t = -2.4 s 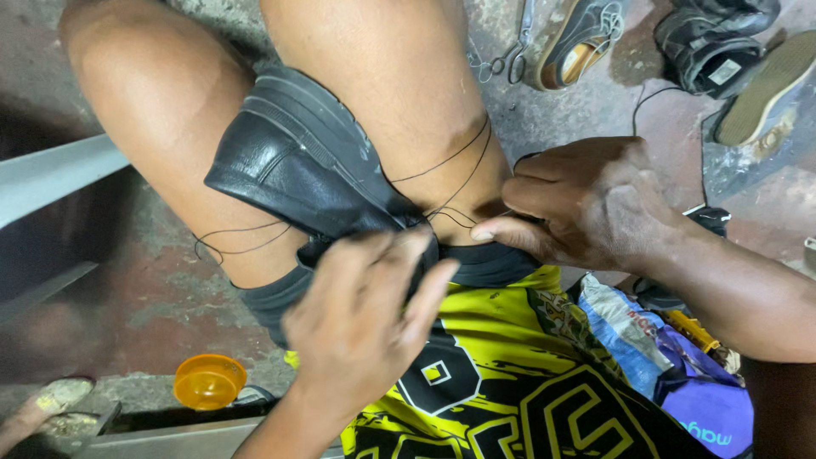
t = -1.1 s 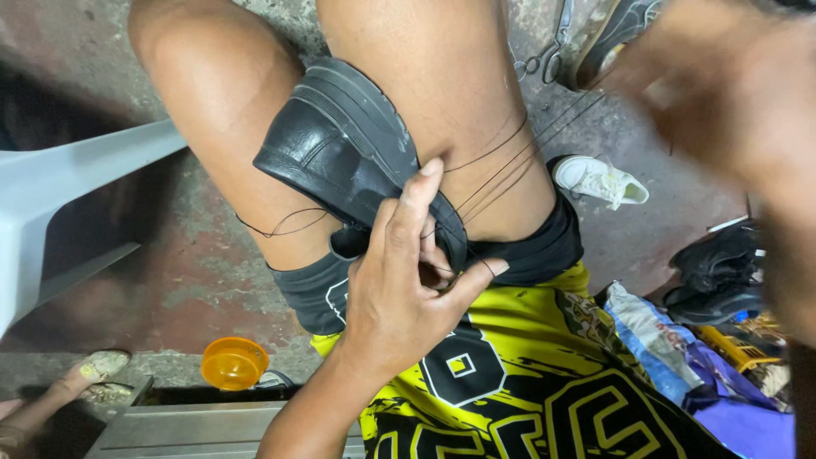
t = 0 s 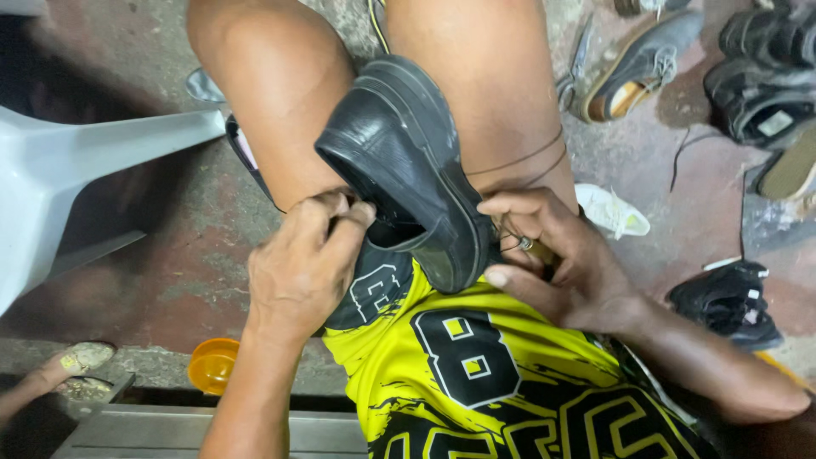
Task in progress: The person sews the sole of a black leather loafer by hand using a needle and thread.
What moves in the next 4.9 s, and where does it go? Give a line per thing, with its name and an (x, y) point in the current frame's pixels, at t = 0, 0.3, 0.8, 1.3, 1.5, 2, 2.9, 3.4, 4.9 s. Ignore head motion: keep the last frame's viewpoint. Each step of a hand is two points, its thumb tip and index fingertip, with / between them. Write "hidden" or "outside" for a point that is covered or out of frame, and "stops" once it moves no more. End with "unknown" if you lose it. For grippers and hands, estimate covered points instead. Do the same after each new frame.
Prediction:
black leather loafer: (408, 172) (409, 170) (405, 165) (393, 162) (388, 159) (393, 163) (403, 158) (415, 175) (401, 162)
brass-handled stitching awl: (525, 245) (527, 234) (523, 229) (501, 229) (504, 232) (486, 233) (464, 186) hidden (474, 202)
black sewing thread: (510, 172) (351, 209) (320, 201) (316, 215) (290, 206) (505, 171) (559, 160) (531, 139) (531, 158)
left hand: (355, 219)/(353, 207) (334, 219)/(313, 208) (214, 212)/(216, 207) (147, 192)/(145, 207) (365, 225)/(364, 206) (386, 217)/(360, 232) (425, 234)/(405, 242) (447, 221)/(424, 223) (441, 215)/(422, 231)
right hand: (494, 273)/(490, 206) (483, 258)/(491, 194) (469, 254)/(483, 188) (452, 247)/(464, 187) (467, 264)/(475, 169) (487, 251)/(505, 232) (442, 196)/(470, 208) (528, 187)/(521, 190) (502, 230)/(480, 201)

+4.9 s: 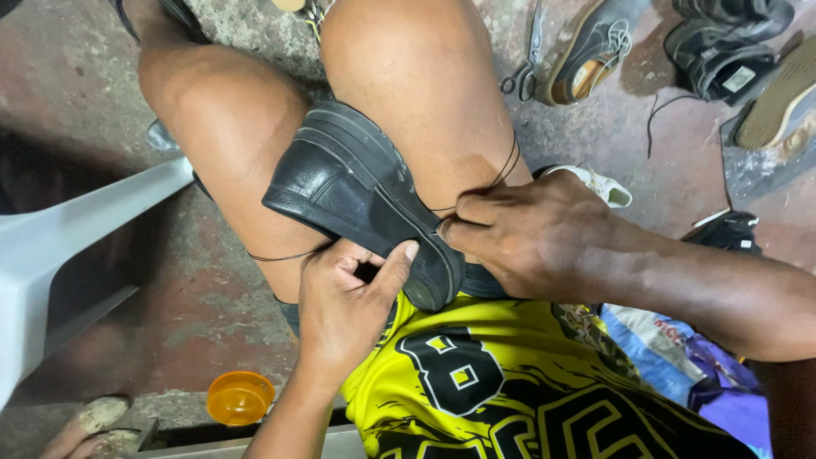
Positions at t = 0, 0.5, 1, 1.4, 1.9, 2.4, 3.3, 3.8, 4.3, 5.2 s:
black leather loafer: (363, 201) (356, 200) (350, 207) (361, 208) (372, 205) (380, 206) (367, 205) (357, 201) (346, 195) (351, 186)
brass-handled stitching awl: (441, 229) (436, 243) (433, 232) (470, 227) (480, 227) (491, 234) (465, 231) (452, 229) (522, 217) (500, 222)
black sewing thread: (491, 179) (295, 252) (281, 263) (326, 259) (325, 258) (319, 293) (497, 175) (446, 202) (461, 204) (477, 199)
left hand: (411, 247)/(396, 264) (239, 276)/(248, 276) (297, 295)/(283, 288) (330, 287)/(318, 264) (317, 282)/(309, 257) (286, 306)/(291, 294) (389, 256)/(377, 251) (389, 253)/(380, 250) (436, 265)/(405, 248) (474, 247)/(455, 231)
right hand: (473, 253)/(447, 228) (451, 248)/(449, 233) (445, 233)/(457, 229) (456, 230)/(458, 224) (464, 235)/(466, 227) (476, 243)/(475, 236) (463, 256)/(454, 229) (461, 243)/(498, 200) (507, 242)/(543, 202) (488, 257)/(523, 237)

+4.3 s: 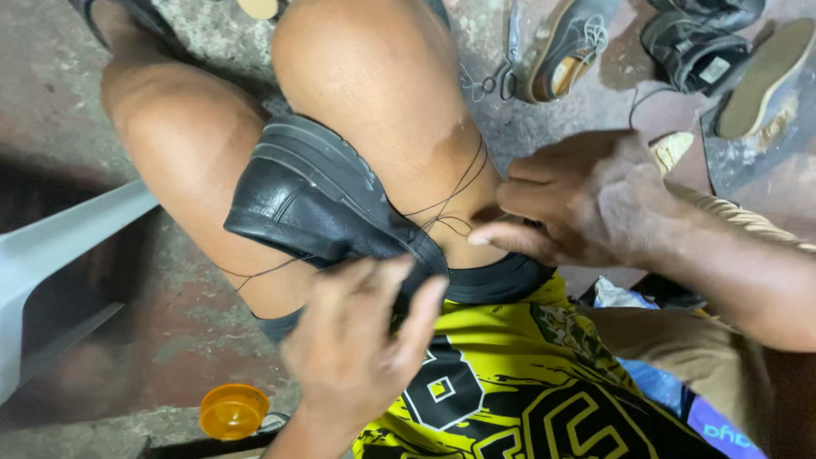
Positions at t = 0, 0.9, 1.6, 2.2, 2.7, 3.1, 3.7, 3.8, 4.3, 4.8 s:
black leather loafer: (325, 204) (330, 194) (338, 200) (337, 196) (332, 193) (347, 208) (341, 219) (346, 210) (350, 210) (341, 207)
brass-handled stitching awl: (507, 219) (485, 225) (517, 228) (486, 245) (462, 259) (491, 250) (452, 249) (460, 245) (441, 247) (417, 249)
black sewing thread: (446, 208) (467, 203) (463, 221) (489, 193) (474, 197) (472, 204) (276, 277) (488, 188) (494, 197) (481, 191)
left hand: (419, 272)/(386, 256) (457, 252)/(437, 237) (422, 260)/(408, 196) (475, 288)/(403, 174) (464, 276)/(403, 182) (354, 266)/(333, 267) (228, 284)/(213, 286) (308, 275)/(304, 262) (365, 257)/(338, 276) (373, 269)/(361, 263)
right hand: (493, 245)/(528, 204) (473, 261)/(508, 240) (488, 252)/(497, 240) (606, 91)/(609, 88) (490, 242)/(462, 201) (449, 297)/(447, 213) (413, 289)/(413, 210) (430, 290)/(427, 194) (447, 279)/(443, 230) (412, 263)/(425, 274)

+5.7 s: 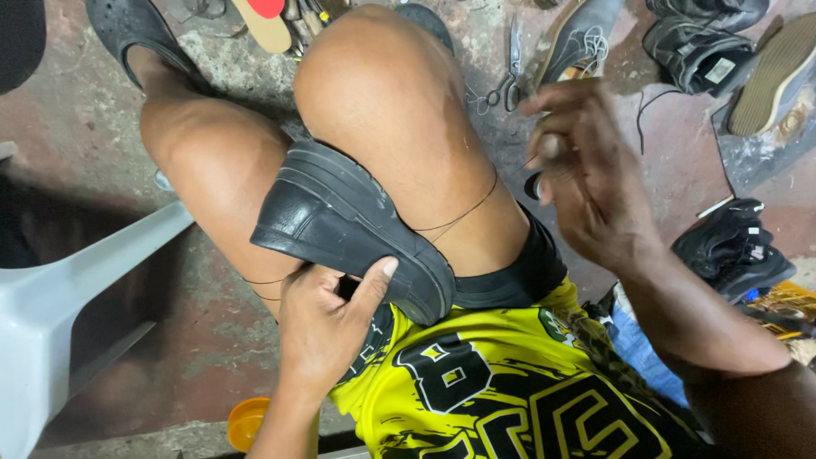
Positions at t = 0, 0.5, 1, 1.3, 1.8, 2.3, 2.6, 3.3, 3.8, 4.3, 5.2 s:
brass-handled stitching awl: (548, 147) (435, 253) (425, 245) (417, 246) (468, 246) (455, 254) (426, 253) (419, 247) (431, 236) (504, 227) (466, 288)
black sewing thread: (459, 217) (463, 210) (463, 210) (463, 210) (278, 291) (429, 247) (313, 289) (267, 292) (424, 233) (445, 227) (467, 239)
left hand: (390, 264)/(377, 257) (387, 260)/(381, 262) (390, 259)/(377, 280) (389, 261)/(382, 279) (201, 307)/(209, 310) (362, 290)/(353, 276) (279, 277)/(301, 281) (374, 270)/(361, 279) (374, 266)/(365, 266) (384, 275)/(371, 271) (408, 285)/(409, 234)
right hand: (537, 156)/(530, 177) (468, 261)/(434, 244) (473, 274)/(434, 240) (447, 268)/(424, 244) (495, 260)/(493, 235) (482, 272)/(479, 222) (445, 267)/(438, 248) (453, 259)/(432, 245) (424, 263)/(464, 224) (487, 246)/(536, 216) (473, 305)/(482, 295)

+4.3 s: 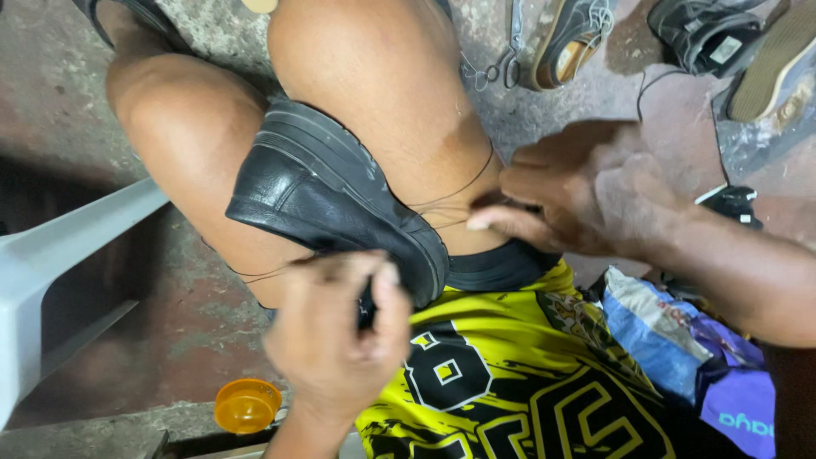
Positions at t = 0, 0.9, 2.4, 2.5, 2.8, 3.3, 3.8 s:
black leather loafer: (334, 198) (329, 196) (326, 188) (320, 182) (337, 191) (333, 208) (341, 205)
brass-handled stitching awl: (507, 207) (466, 270) (453, 250) (442, 247) (469, 237) (441, 240) (444, 222)
black sewing thread: (446, 204) (469, 212) (467, 181) (474, 169) (476, 174) (269, 274) (240, 257)
left hand: (380, 254)/(366, 248) (405, 265)/(407, 209) (436, 269)/(384, 181) (406, 269)/(388, 212) (344, 257)/(329, 256) (153, 278)/(147, 298) (358, 255)/(337, 264)
right hand: (489, 227)/(542, 196) (474, 288)/(483, 278) (472, 230)/(434, 195) (464, 237)/(428, 195) (434, 283)/(424, 200) (395, 282)/(394, 199) (461, 280)/(436, 196)

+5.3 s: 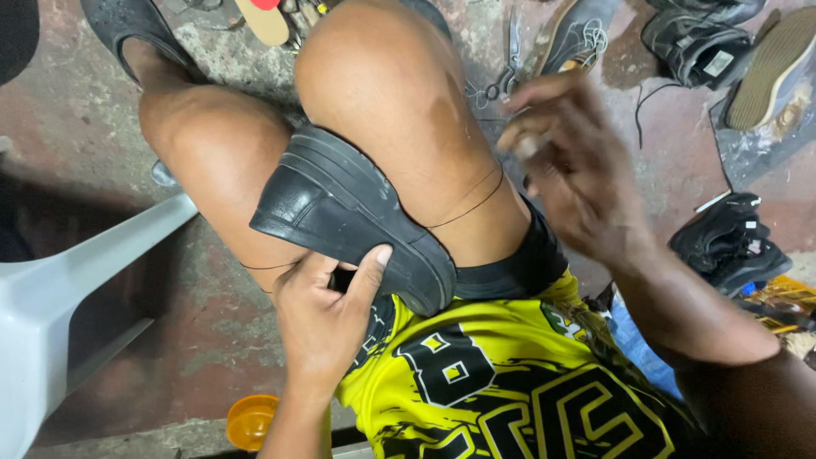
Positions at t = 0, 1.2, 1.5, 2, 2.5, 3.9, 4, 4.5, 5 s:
black leather loafer: (354, 219) (351, 220) (347, 220) (346, 224) (357, 229) (364, 237) (360, 241) (380, 222) (376, 225)
brass-handled stitching awl: (525, 145) (417, 236) (415, 239) (412, 243) (420, 241) (509, 199) (504, 209) (476, 289) (502, 262)
black sewing thread: (469, 208) (470, 180) (470, 180) (276, 295) (320, 284) (454, 215) (454, 216) (488, 201) (476, 234)
left hand: (384, 251)/(367, 249) (386, 255)/(376, 275) (385, 256)/(376, 277) (205, 307)/(210, 311) (298, 295)/(305, 300) (358, 275)/(350, 260) (372, 285)/(353, 273) (429, 270)/(426, 267) (419, 296)/(405, 258)
right hand: (517, 155)/(501, 161) (440, 263)/(421, 229) (437, 255)/(414, 233) (421, 247)/(427, 236) (427, 249)/(431, 239) (470, 225)/(511, 195) (479, 232)/(527, 203) (469, 306)/(479, 252) (497, 280)/(496, 269)

